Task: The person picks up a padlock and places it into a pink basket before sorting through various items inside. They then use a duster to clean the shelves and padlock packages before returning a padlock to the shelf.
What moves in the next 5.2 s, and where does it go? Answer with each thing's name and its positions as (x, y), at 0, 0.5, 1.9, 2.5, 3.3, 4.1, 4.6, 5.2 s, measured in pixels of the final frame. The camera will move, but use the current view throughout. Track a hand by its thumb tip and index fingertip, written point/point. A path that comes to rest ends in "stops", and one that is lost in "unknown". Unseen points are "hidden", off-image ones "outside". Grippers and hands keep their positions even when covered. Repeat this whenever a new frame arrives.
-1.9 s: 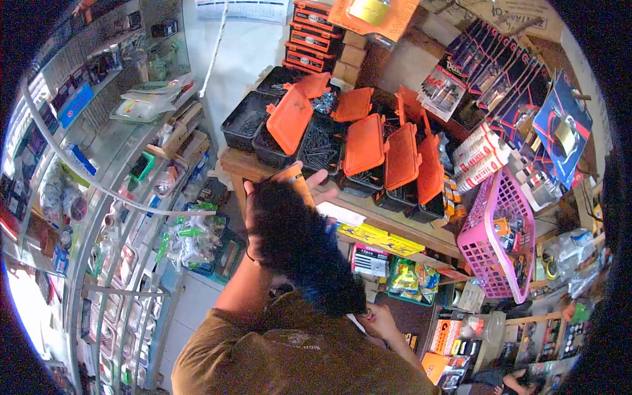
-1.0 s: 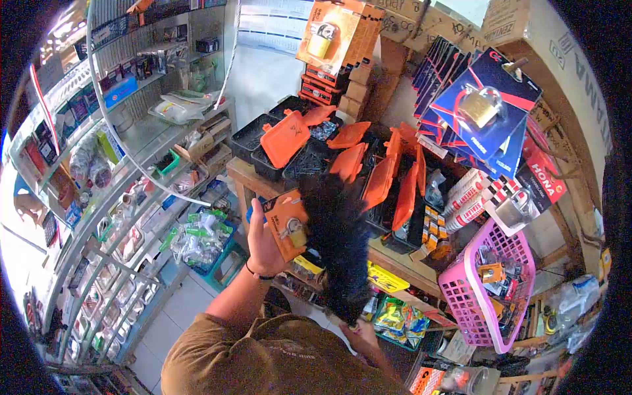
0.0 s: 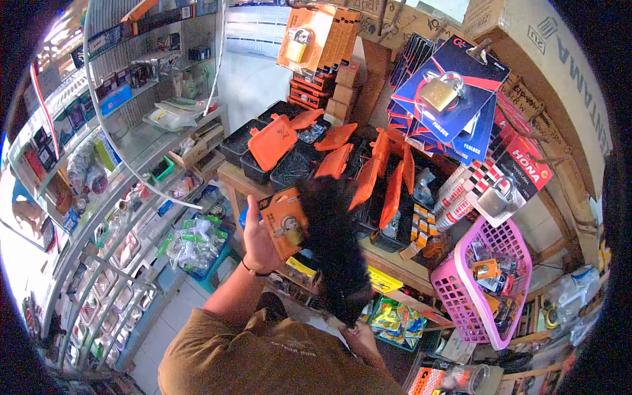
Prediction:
black feather duster: (336, 247) (329, 242) (291, 274) (322, 254) (305, 273) (307, 262) (325, 254) (293, 279)
orange carded brass padlock: (285, 223) (281, 223) (293, 224) (278, 236) (266, 254) (263, 240) (277, 240) (303, 233)
left hand: (247, 190)/(306, 184) (246, 194)/(293, 187) (247, 203)/(304, 199) (250, 205)/(293, 199) (252, 218)/(282, 214) (231, 214)/(272, 198) (240, 211)/(287, 196) (248, 213)/(300, 193)
right hand: (339, 331)/(344, 328) (339, 325)/(342, 319) (339, 338)/(345, 336) (341, 334)/(346, 332) (345, 344)/(345, 342) (343, 344)/(343, 339) (339, 348)/(346, 347) (349, 352)/(351, 349)

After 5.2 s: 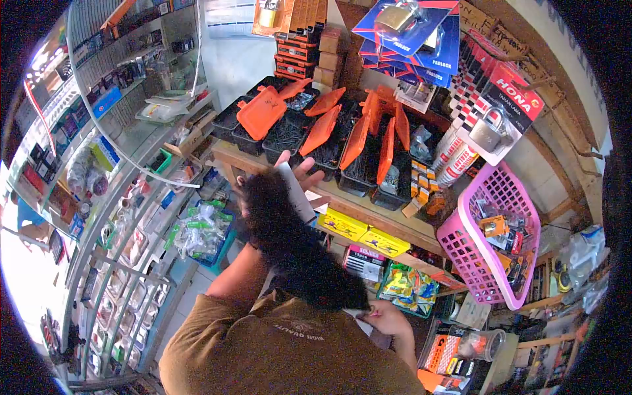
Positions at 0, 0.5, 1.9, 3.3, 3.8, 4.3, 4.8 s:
black feather duster: (296, 247) (297, 249) (335, 230) (298, 250) (412, 218) (430, 166) (426, 155)
orange carded brass padlock: (296, 193) (301, 192) (286, 202) (307, 189) (261, 162) (239, 139) outside
left hand: (240, 178)/(289, 153) (246, 171)/(302, 148) (250, 169)/(300, 148) (263, 158)/(316, 148) (237, 131)/(271, 125) (248, 157)/(237, 105) outside
right hand: (360, 319)/(362, 316) (359, 322)/(361, 317) (361, 323)/(372, 323) (350, 332)/(353, 329) (380, 318)/(385, 317) (417, 201)/(429, 193) (307, 159)/(308, 106)

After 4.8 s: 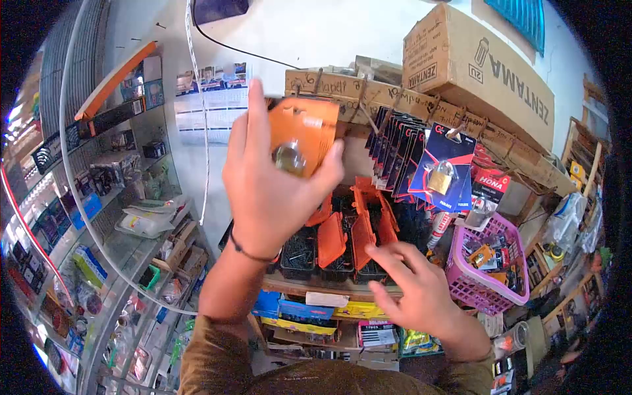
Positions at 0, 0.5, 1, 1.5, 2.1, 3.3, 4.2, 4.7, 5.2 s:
orange carded brass padlock: (298, 141) (308, 115) (310, 126) hidden hidden hidden hidden hidden hidden
small orange carded padlock: hidden hidden hidden (516, 246) (509, 245) (509, 228) (513, 228) stops
red and black HONA padlock pack: hidden hidden hidden hidden hidden (499, 258) (486, 227) (477, 236) (481, 242)
left hand: (329, 151)/(258, 80) (305, 137)/(269, 94) (324, 141)/(277, 96) (404, 277)/(394, 275) (492, 252)/(492, 246) (491, 269)/(495, 249) (479, 229)/(475, 224) (494, 249)/(495, 235) (491, 239)/(494, 230)
right hand: (377, 287)/(374, 250) (315, 198)/(310, 130) (332, 213)/(334, 147) (456, 311)/(456, 291) (516, 254)/(514, 249) (521, 220)/(522, 216) (524, 222)/(523, 219) (530, 217)/(529, 216) (528, 222)/(528, 219)

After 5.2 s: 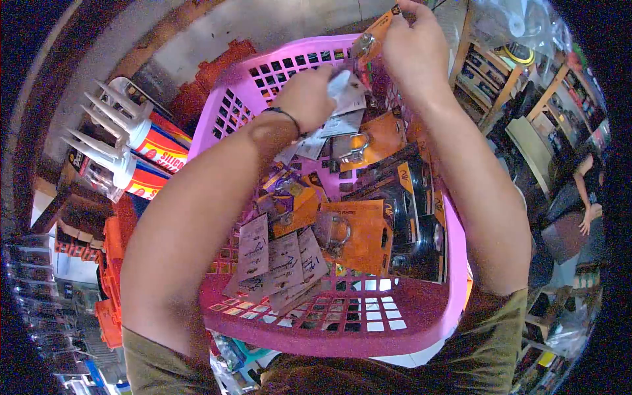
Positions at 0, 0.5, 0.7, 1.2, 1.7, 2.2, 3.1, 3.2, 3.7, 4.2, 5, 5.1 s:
small orange carded padlock: (372, 39) (367, 47) (364, 49) (364, 47) (365, 48) (367, 35) (362, 40) (363, 41) (368, 29) (344, 43) (327, 124) (322, 134)
orange carded brass padlock: hidden hidden hidden hidden hidden hidden hidden hidden (361, 103) (305, 101) (173, 290) (155, 329)
red and black HONA padlock pack: (293, 137) (316, 142) (324, 144) (313, 172) stops
red and black HONA padlock pack: (346, 94) (331, 104) (331, 111) (332, 132) (332, 132) (332, 132) (332, 132) (332, 132) (332, 132) (332, 132) hidden hidden
purple carded padlock: hidden hidden hidden hidden hidden (349, 60) (292, 136) (287, 144) stops
left hand: (329, 102)/(330, 75) (299, 111)/(306, 89) (299, 129)/(308, 111) (334, 110)/(332, 103) (335, 112)/(335, 99) (345, 65)/(333, 62) (356, 120)/(347, 97) (354, 136)/(338, 117) (340, 92)/(334, 87) (286, 88)/(291, 98) (177, 331)/(180, 263) (168, 370)/(164, 306)
right hand: (403, 16)/(403, 8) (393, 18)/(390, 12) (388, 18)/(385, 13) (387, 20)/(386, 15) (387, 20)/(388, 12) (402, 11)/outside (392, 15)/(392, 4) (391, 15)/(392, 4) (408, 7)/outside (379, 12)/(384, 4) (314, 86)/(323, 86) (309, 105)/(315, 103)

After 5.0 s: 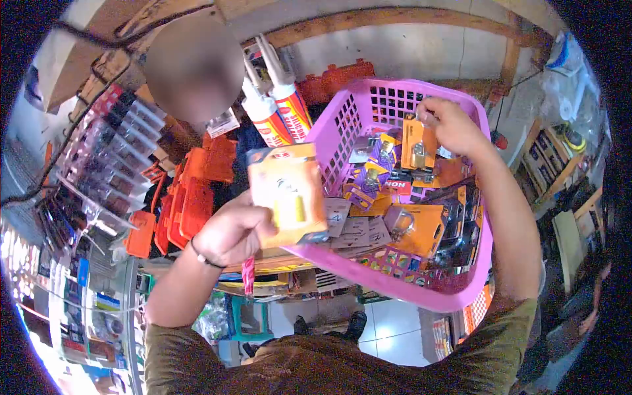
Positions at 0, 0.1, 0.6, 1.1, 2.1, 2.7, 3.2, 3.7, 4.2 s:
black feather duster: (247, 153) (247, 153) (247, 153) (247, 153) (201, 345) (227, 274) (239, 286) (226, 288) (251, 279)
small orange carded padlock: (419, 147) (413, 153) (367, 196) (340, 206) hidden hidden hidden hidden hidden
orange carded brass padlock: (288, 197) (243, 225) (192, 321) (184, 317) (151, 305) (149, 295) (148, 291) (110, 284) (135, 272)
left hand: (273, 228)/(302, 183) (230, 265)/(262, 212) (182, 333)/(210, 317) (158, 305)/(196, 302) (138, 306)/(150, 284) (138, 296)/(146, 273) (137, 294)/(152, 270) (107, 288)/(110, 273) (129, 276)/(141, 255)
right hand: (423, 116)/(428, 118) (416, 127)/(420, 127) (347, 187)/(353, 164) (254, 252)/(258, 260) (247, 350)/(249, 342) (268, 333)/(276, 334) (280, 333)/(288, 329) (269, 326)/(279, 327) (286, 339)/(298, 341)

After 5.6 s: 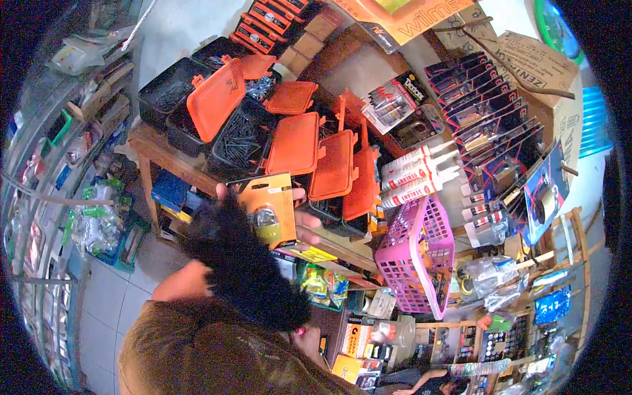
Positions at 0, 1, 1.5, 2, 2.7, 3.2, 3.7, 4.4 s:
black feather duster: (242, 265) (278, 251) (293, 241) (305, 233) (332, 267) (288, 245) (282, 242) (261, 244)
orange carded brass padlock: (267, 212) (230, 180) (229, 205) (232, 213) (273, 217) (286, 241) (291, 255) (312, 240)
left hand: (206, 183)/(304, 192) (195, 177)/(270, 172) (197, 177)/(264, 173) (188, 186)/(252, 171) (255, 211)/(274, 194) (246, 204)/(321, 193) (247, 227)/(316, 201) (225, 218)/(311, 191)
right hand: (288, 330)/(299, 333) (298, 322)/(301, 327) (296, 322)/(305, 329) (298, 323)/(305, 327) (312, 321)/(316, 320) (311, 322)/(316, 325) (303, 317)/(308, 320) (300, 314)/(307, 315)

